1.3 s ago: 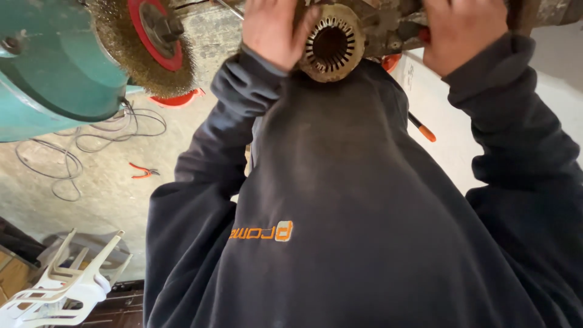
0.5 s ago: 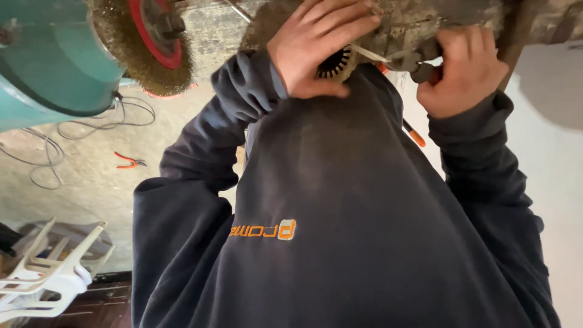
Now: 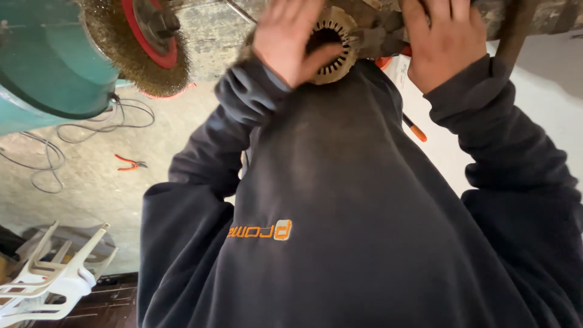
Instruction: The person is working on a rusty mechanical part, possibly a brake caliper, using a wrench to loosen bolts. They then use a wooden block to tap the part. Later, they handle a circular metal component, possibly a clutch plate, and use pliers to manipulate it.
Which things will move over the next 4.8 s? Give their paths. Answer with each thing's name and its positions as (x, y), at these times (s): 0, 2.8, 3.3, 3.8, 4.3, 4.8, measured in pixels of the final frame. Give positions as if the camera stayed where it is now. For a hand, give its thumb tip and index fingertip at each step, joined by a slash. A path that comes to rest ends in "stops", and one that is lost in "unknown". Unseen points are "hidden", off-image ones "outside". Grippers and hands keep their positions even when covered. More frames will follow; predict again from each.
dark-handled combination pliers: (392, 38) (383, 25) (412, 36) (384, 17) (380, 22) (386, 38)
left hand: (329, 38)/outside (340, 72)/(335, 3) (337, 52)/(331, 13) (321, 18)/(316, 6) (330, 53)/(336, 10) (336, 67)/(352, 14)
right hand: (429, 37)/(413, 1) (395, 21)/(394, 2) (440, 35)/outside (424, 21)/outside (395, 21)/(391, 3) (411, 43)/(399, 17)

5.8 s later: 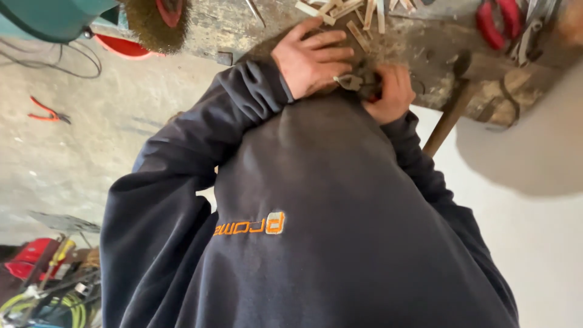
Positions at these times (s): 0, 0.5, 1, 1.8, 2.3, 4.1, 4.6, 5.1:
round slotted metal stator core: (326, 64) (313, 59) (316, 56) (319, 66) hidden (308, 65) (312, 64) (308, 74)
dark-handled combination pliers: (366, 85) (369, 60) (366, 54) (361, 80) (369, 68) (373, 57) (361, 65) (353, 70)
left hand: (330, 82)/(350, 62) (322, 43)/(322, 5) (322, 84)/(334, 21) (328, 74)/(341, 64) unknown
right hand: (363, 88)/(377, 66) (383, 71)/(383, 42) (384, 62)/(381, 40) (364, 83)/(368, 65) (390, 73)/(382, 46) (385, 70)/(382, 29) (392, 63)/(381, 44) (365, 69)/(366, 57)

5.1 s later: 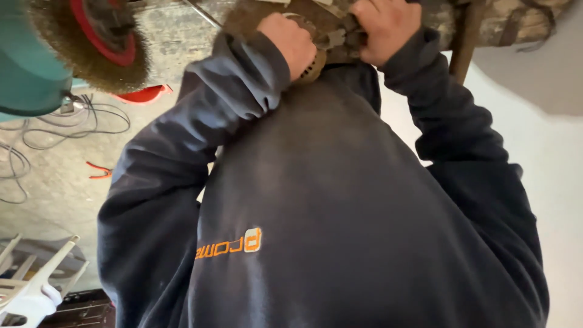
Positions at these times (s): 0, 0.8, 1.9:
round slotted metal stator core: (301, 51) (304, 39) (294, 50)
left hand: (298, 55)/(295, 56) (321, 66)/(327, 7) (298, 44)/outside
right hand: (363, 31)/(361, 18) (359, 30)/(359, 13) (380, 28)/(362, 5)

